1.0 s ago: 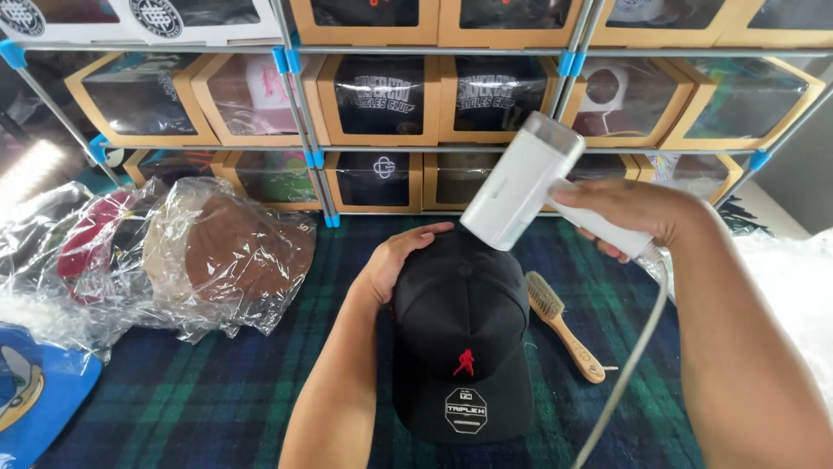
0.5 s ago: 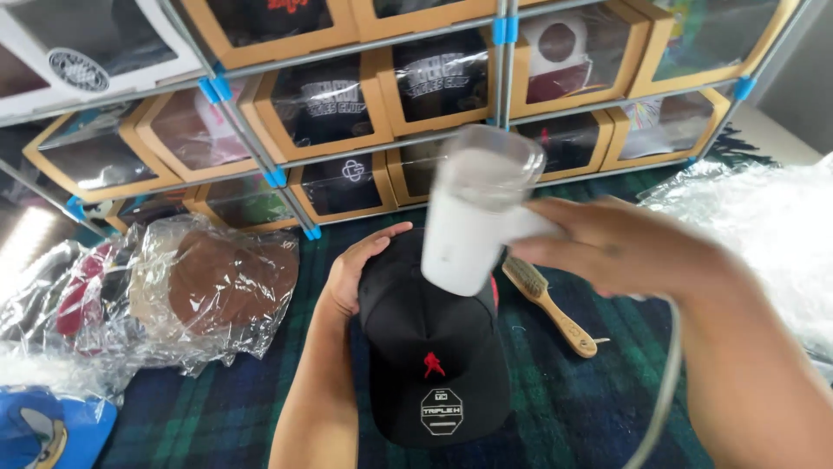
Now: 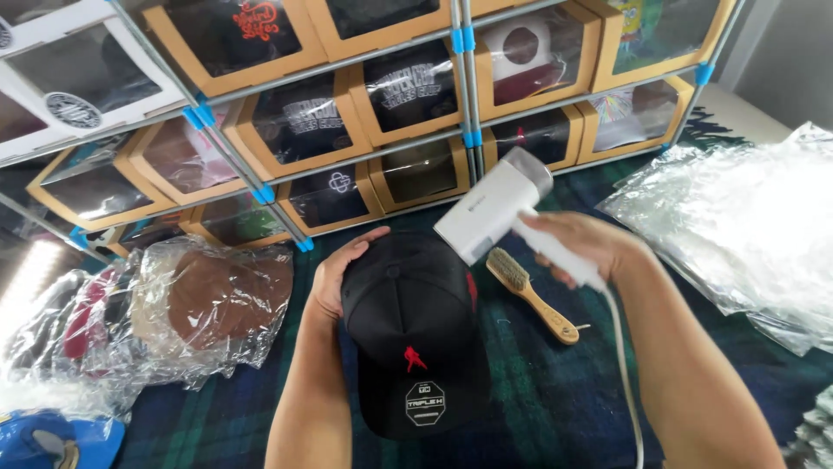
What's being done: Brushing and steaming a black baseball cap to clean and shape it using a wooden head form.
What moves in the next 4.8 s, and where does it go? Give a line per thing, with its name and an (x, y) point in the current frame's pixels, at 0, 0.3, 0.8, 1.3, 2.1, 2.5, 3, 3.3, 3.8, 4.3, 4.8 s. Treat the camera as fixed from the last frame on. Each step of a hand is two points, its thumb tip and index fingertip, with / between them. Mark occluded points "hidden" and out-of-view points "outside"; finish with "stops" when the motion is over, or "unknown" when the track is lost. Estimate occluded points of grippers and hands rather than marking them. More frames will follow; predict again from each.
white handheld steamer: (497, 208) (535, 256) (517, 223) (506, 239) (488, 196) (559, 337) (538, 330) (533, 368) (376, 381) (307, 378) (536, 324)
left hand: (368, 246)/(389, 228) (368, 244)/(388, 226) (366, 242)/(386, 224) (362, 243)/(386, 229) (364, 247)/(384, 229) (330, 320)/(341, 300) (359, 395)/(368, 371) (360, 405)/(385, 387) (344, 417)/(384, 385) (335, 429)/(396, 390) (376, 411)/(393, 388)
right hand: (528, 217)/(526, 240) (563, 292)/(547, 305) (545, 252)/(535, 269) (527, 289)/(523, 255) (517, 210)/(519, 229) (561, 382)/(554, 404) (562, 395)/(600, 431) (566, 423)/(576, 413) (416, 435)/(417, 390) (349, 411)/(371, 372) (566, 376)/(556, 332)

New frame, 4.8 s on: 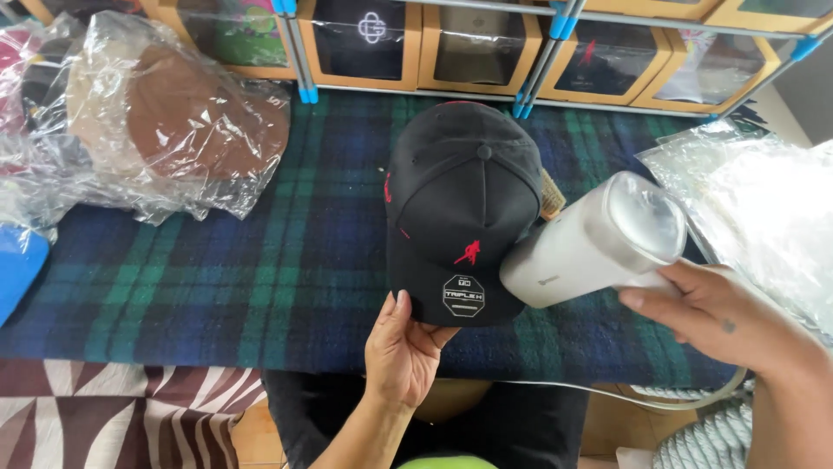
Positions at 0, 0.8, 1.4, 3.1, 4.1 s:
white handheld steamer: (596, 245) (427, 263) (657, 285) (369, 297) (340, 255)
left hand: (400, 295)/(420, 275) (356, 297)/(412, 265) (383, 216)/(368, 174) (382, 319)/(375, 325) (334, 288)/(306, 252)
right hand: (622, 300)/(607, 258) (484, 315)/(486, 285) (656, 338)/(642, 370) (476, 115)/(455, 102) (484, 120)/(464, 106)

